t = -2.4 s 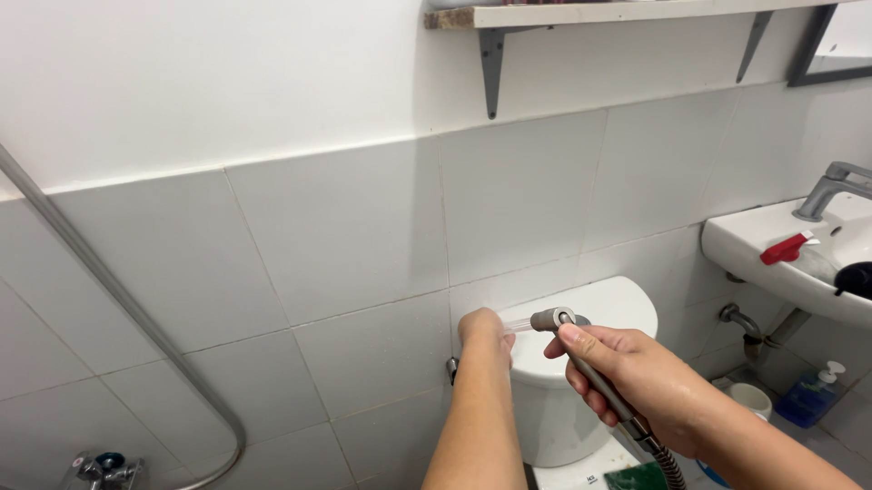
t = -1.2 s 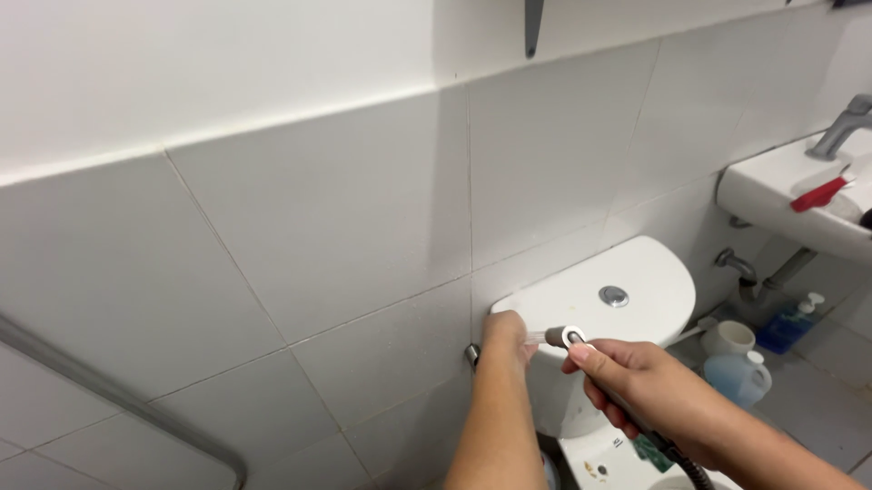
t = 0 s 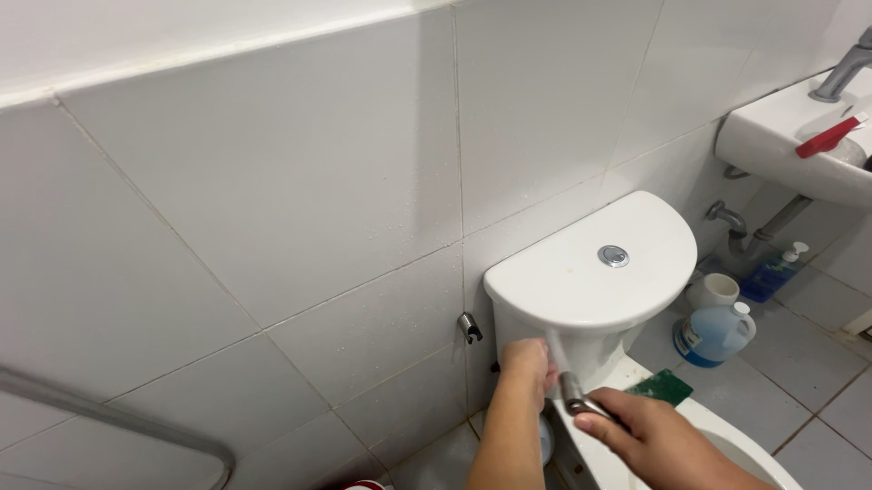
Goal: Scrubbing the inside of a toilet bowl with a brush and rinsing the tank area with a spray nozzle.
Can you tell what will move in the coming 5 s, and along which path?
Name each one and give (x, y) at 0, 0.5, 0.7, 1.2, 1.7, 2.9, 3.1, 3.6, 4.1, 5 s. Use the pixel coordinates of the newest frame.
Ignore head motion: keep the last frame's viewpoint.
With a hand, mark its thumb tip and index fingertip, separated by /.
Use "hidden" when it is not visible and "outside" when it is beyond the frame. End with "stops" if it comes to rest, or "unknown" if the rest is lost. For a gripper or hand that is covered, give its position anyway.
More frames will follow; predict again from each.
metal bidet spray nozzle with hose: (586, 407) (591, 405) (610, 395) (628, 390) (620, 402) (587, 406) (578, 398) (575, 389) (563, 369) (523, 353)
left hand: (540, 344)/(551, 344) (541, 344)/(549, 337) (535, 343)/(539, 336) (529, 336)/(534, 330) (518, 341)/(521, 334) (492, 344)/(495, 336) (491, 345)/(493, 335) (486, 343)/(491, 336) (485, 344)/(490, 334) (449, 329)/(455, 330)
right hand: (574, 419)/(582, 423) (573, 414)/(581, 416) (592, 400)/(606, 418) (609, 395)/(623, 413) (602, 409)/(620, 433) (571, 414)/(591, 439) (560, 410)/(579, 430) (556, 405)/(571, 416) (543, 377)/(572, 403) (503, 364)/(529, 390)

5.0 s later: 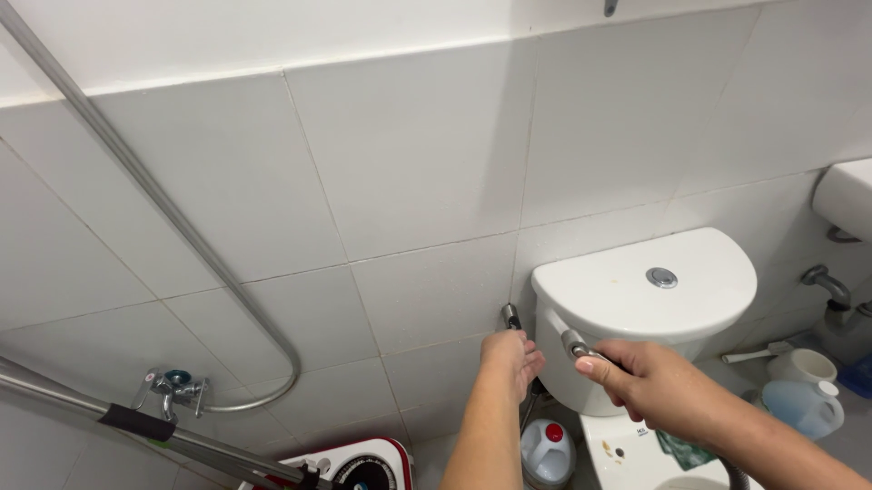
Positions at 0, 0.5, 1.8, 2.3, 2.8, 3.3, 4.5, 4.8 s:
metal bidet spray nozzle with hose: (594, 357) (570, 366) (639, 345) (666, 309) (707, 315) (768, 366) outside (862, 390)
left hand: (520, 333)/(524, 337) (508, 333)/(513, 338) (575, 266)/(593, 299) (596, 247)/(600, 267) (617, 285)/(598, 295) (668, 353)/(653, 329) (789, 340)/(715, 287) (780, 341)/(717, 288)
right hand: (575, 361)/(593, 392) (548, 370)/(579, 401) (612, 326)/(645, 376) (625, 271)/(644, 316) (679, 290)/(701, 328) (747, 302)/(727, 342) outside/(848, 377) (866, 352)/(831, 373)

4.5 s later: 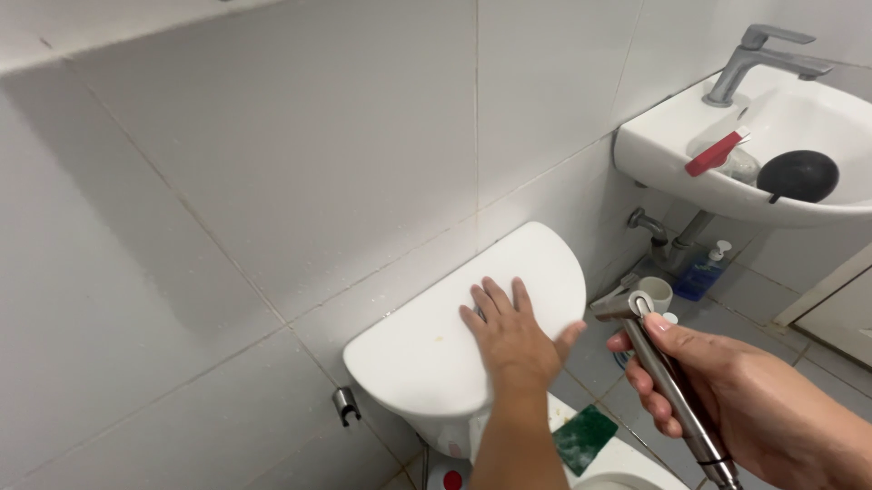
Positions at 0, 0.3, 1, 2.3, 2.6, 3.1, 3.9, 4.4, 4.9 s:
metal bidet spray nozzle with hose: (664, 377) (645, 365) (649, 329) (663, 238) (672, 226) (665, 215) (667, 263) (672, 284) (668, 277)
left hand: (583, 323)/(513, 281) (576, 325)/(516, 281) (563, 308)/(488, 272) (512, 282)/(498, 263) (510, 283)/(497, 265) (509, 281)/(496, 264) stops
right hand: (657, 323)/(631, 356) (639, 324)/(620, 352) (638, 293)/(621, 321) (656, 190)/(631, 228) (674, 177)/(636, 217) (665, 167)/(629, 206) (648, 216)/(630, 256) (666, 230)/(635, 270) (661, 226)/(631, 267)

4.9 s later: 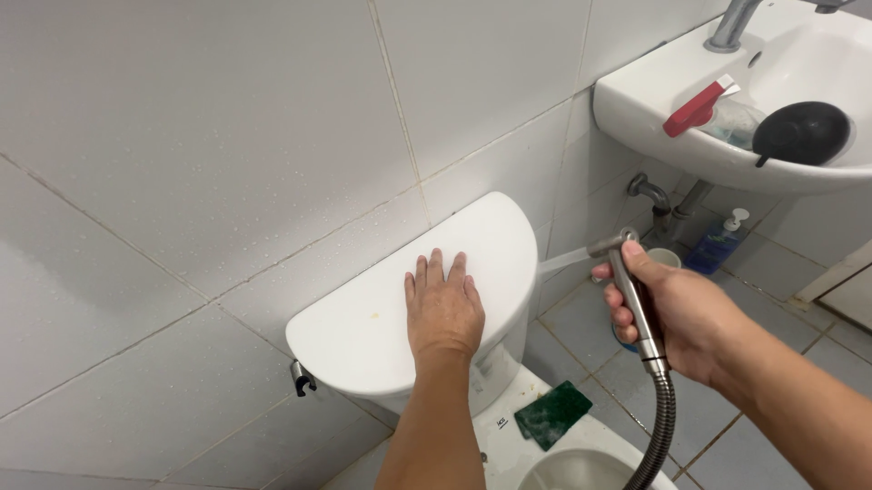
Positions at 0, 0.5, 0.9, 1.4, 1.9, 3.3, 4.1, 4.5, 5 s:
metal bidet spray nozzle with hose: (634, 297) (635, 297) (641, 310) (623, 331) (621, 333) (556, 321) (586, 289) (535, 344) (476, 390)
left hand: (467, 278)/(459, 257) (467, 278)/(459, 254) (471, 277)/(461, 254) (518, 311)/(484, 260) (491, 288)/(486, 257) (462, 286)/(447, 246) (430, 268)/(422, 247) (415, 264)/(422, 245) (392, 281)/(410, 274)
right hand: (631, 236)/(596, 280) (632, 242)/(597, 281) (644, 257)/(604, 291) (617, 276)/(586, 314) (621, 280)/(584, 315) (539, 257)/(515, 301) (577, 227)/(547, 267) (521, 275)/(499, 309) (453, 320)/(437, 353)

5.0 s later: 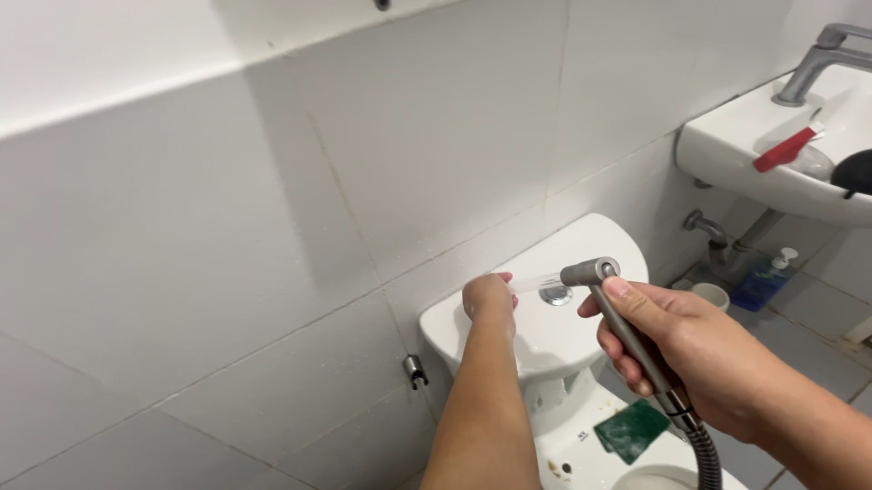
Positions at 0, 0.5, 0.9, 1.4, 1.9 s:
metal bidet spray nozzle with hose: (634, 340) (630, 341) (598, 361) (535, 355) (533, 358)
left hand: (495, 285)/(512, 277) (483, 323)/(476, 307) (510, 347)/(463, 315) (452, 316)/(451, 312) (456, 309)/(460, 312)
right hand: (610, 284)/(588, 317) (608, 292)/(595, 326) (578, 309)/(570, 344) (511, 308)/(507, 338) (512, 312)/(509, 341)

